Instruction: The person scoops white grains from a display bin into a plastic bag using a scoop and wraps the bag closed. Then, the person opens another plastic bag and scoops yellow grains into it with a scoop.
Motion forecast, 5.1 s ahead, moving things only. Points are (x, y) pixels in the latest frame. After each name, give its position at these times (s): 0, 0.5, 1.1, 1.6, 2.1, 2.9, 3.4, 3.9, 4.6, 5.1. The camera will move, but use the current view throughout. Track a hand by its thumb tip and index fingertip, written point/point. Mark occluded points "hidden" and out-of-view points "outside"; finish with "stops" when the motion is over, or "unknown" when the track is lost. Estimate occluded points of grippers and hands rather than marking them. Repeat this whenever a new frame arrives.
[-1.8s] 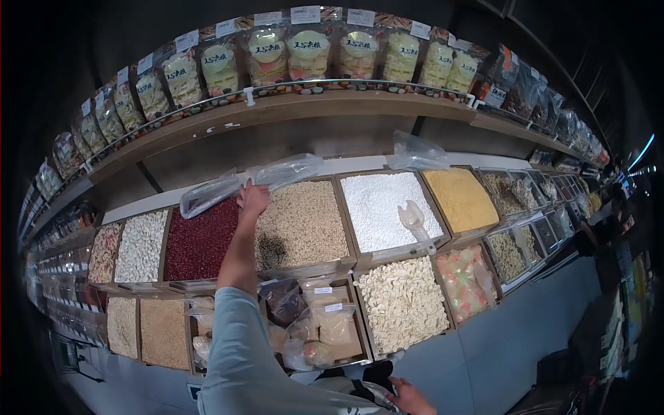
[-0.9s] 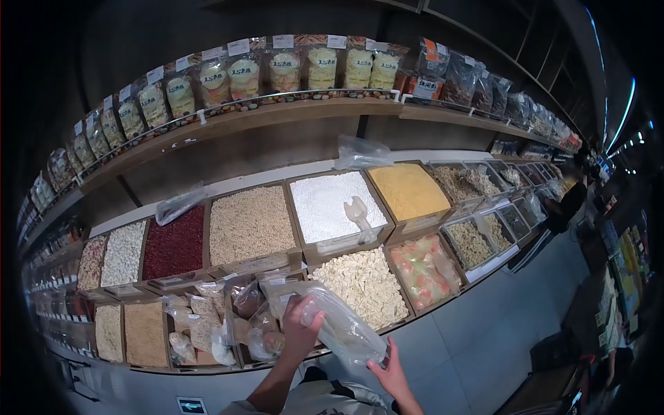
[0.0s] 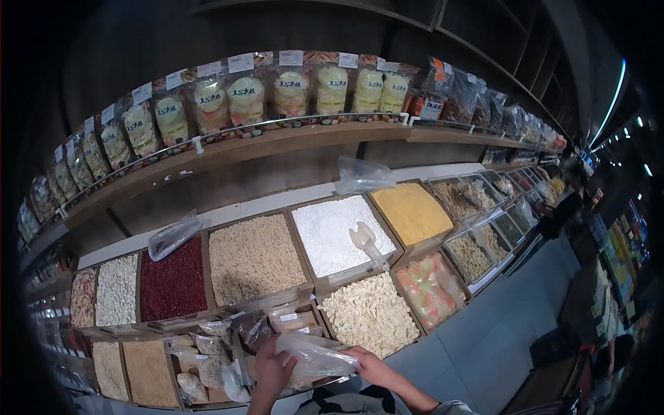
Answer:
clear plastic zip bag: (314, 355) (336, 349) (403, 316) (403, 319) (402, 318) (454, 258) (441, 271) (447, 260) (444, 267) (450, 266)
translucent plastic scoop: (364, 240) (364, 240) (364, 240) (377, 236) (417, 238) (457, 209) (441, 208) (434, 208) stops
left hand: (295, 362)/(289, 353) (318, 350)/(312, 348) (385, 321)/(382, 317) (386, 323)/(381, 314) (385, 321)/(379, 309) (452, 274)/(442, 264) (444, 285)/(427, 276) (449, 266)/(433, 262) (440, 277)/(433, 270) (445, 274)/(441, 272)
right hand: (356, 365)/(343, 352) (392, 288)/(387, 285) (393, 248)/(384, 255) (400, 260)/(400, 251) (428, 273)/(426, 266) (478, 228)/(477, 219) (463, 221)/(461, 211) (454, 220)/(451, 210) (447, 218)/(444, 209) (451, 213)/(444, 212)

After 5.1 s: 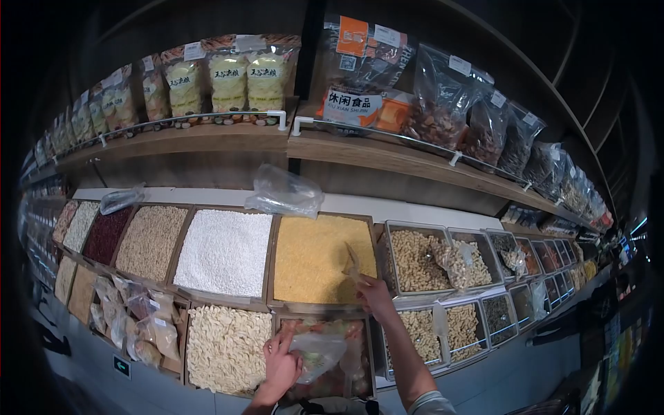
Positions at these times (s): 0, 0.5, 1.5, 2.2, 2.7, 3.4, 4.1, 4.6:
translucent plastic scoop: (352, 265) (349, 267) (344, 267) (334, 335) (322, 356) (330, 351) (374, 257) (360, 259)
left hand: (300, 361)/(296, 355) (297, 358)/(294, 344) (293, 362)/(288, 341) (295, 355)/(286, 327) (298, 358)/(294, 331) (295, 351)/(283, 333) (289, 351)/(276, 335) (289, 350)/(279, 335)
right hand: (359, 285)/(354, 278) (362, 286)/(358, 284) (358, 300)/(356, 290) (367, 370)/(361, 355) (355, 380)/(350, 369) (360, 374)/(355, 357) (379, 288)/(387, 275) (363, 289)/(370, 274)

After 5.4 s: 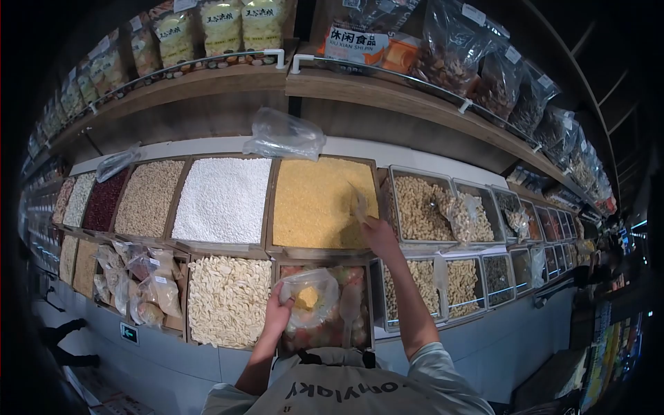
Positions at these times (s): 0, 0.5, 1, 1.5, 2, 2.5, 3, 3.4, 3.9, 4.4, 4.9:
translucent plastic scoop: (359, 204) (358, 206) (358, 207) (355, 197) (351, 197) (350, 218) (329, 292) (322, 302) (318, 300) (324, 295) (366, 220)
right hand: (364, 225)/(365, 219) (365, 229)/(359, 227) (369, 228)/(363, 228) (373, 231)/(366, 229) (368, 235)/(361, 228) (376, 258)/(368, 251) (376, 311)/(361, 306) (363, 316)/(354, 314) (353, 322)/(352, 309) (370, 306)/(363, 297) (377, 258)/(383, 244)

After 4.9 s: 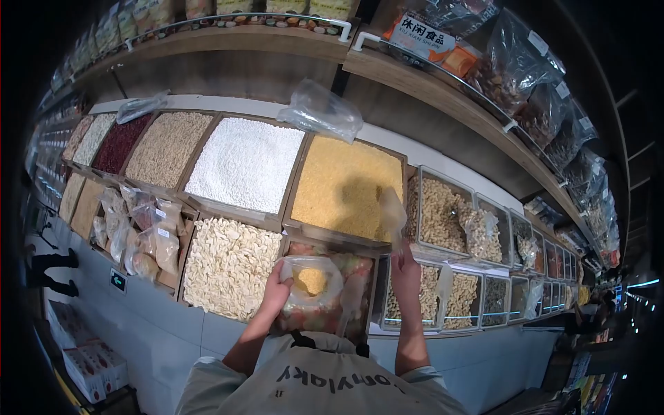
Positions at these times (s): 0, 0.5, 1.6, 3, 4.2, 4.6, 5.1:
translucent plastic scoop: (392, 214) (381, 206) (369, 203) (363, 201) (362, 208) (334, 280) (329, 289)
right hand: (395, 254)/(404, 241) (370, 248)/(385, 232) (361, 236)/(373, 223) (386, 230)/(376, 232) (384, 259)/(381, 245) (391, 305)/(376, 295) (367, 311)/(359, 301)

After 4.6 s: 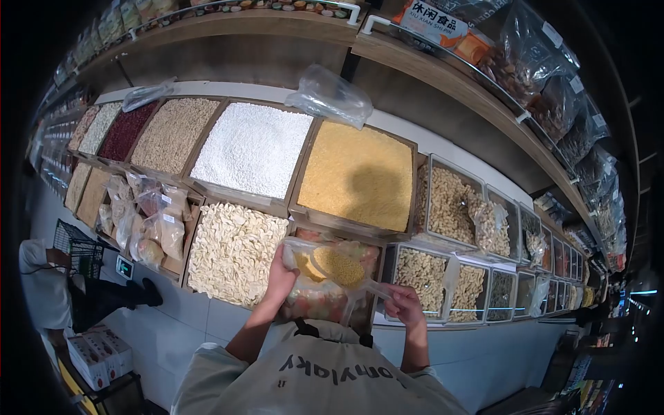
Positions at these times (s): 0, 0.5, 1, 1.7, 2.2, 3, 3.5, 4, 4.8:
clear plastic zip bag: (314, 266) (319, 268) (317, 265) (314, 267) (319, 268) (317, 269) (316, 269) (323, 273) (331, 279)
translucent plastic scoop: (340, 268) (334, 277) (330, 271) (332, 271) (387, 212) (392, 188) stops
left hand: (298, 272)/(284, 243) (301, 276)/(293, 243) (300, 273)/(289, 243) (299, 273)/(292, 243) (300, 270)/(293, 247) (301, 269)/(299, 248) (300, 264)/(300, 260) (313, 288)/(313, 287) (303, 285)/(304, 277)
right hand: (396, 295)/(382, 285) (372, 300)/(364, 290) (364, 301)/(361, 286) (360, 298)/(359, 284) (409, 267)/(409, 251) (394, 219)/(407, 206) (334, 279)/(343, 261) (333, 275)/(346, 251) (359, 286)/(366, 285)

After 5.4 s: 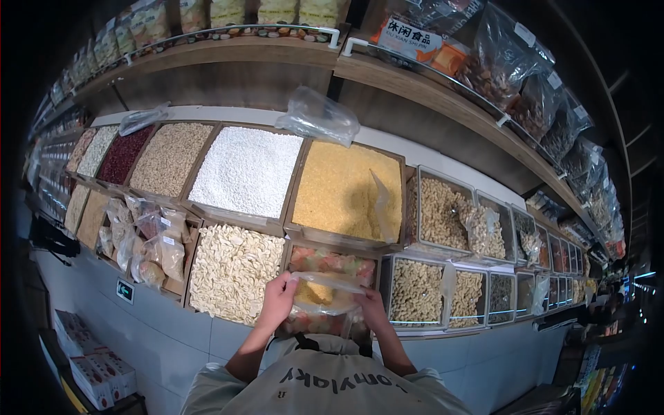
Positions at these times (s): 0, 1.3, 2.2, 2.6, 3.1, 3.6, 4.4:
left hand: (296, 280)/(291, 288) (294, 275)/(291, 286) (289, 279)/(285, 278) (290, 274)/(286, 293) (293, 277)/(309, 301) (285, 276)/(289, 278) (290, 282)/(276, 289)
right hand: (357, 293)/(353, 294) (367, 294)/(361, 299) (369, 290)/(371, 293) (363, 297)/(369, 295) (361, 302)/(362, 296) (368, 296)/(366, 302) (371, 303)/(384, 305)

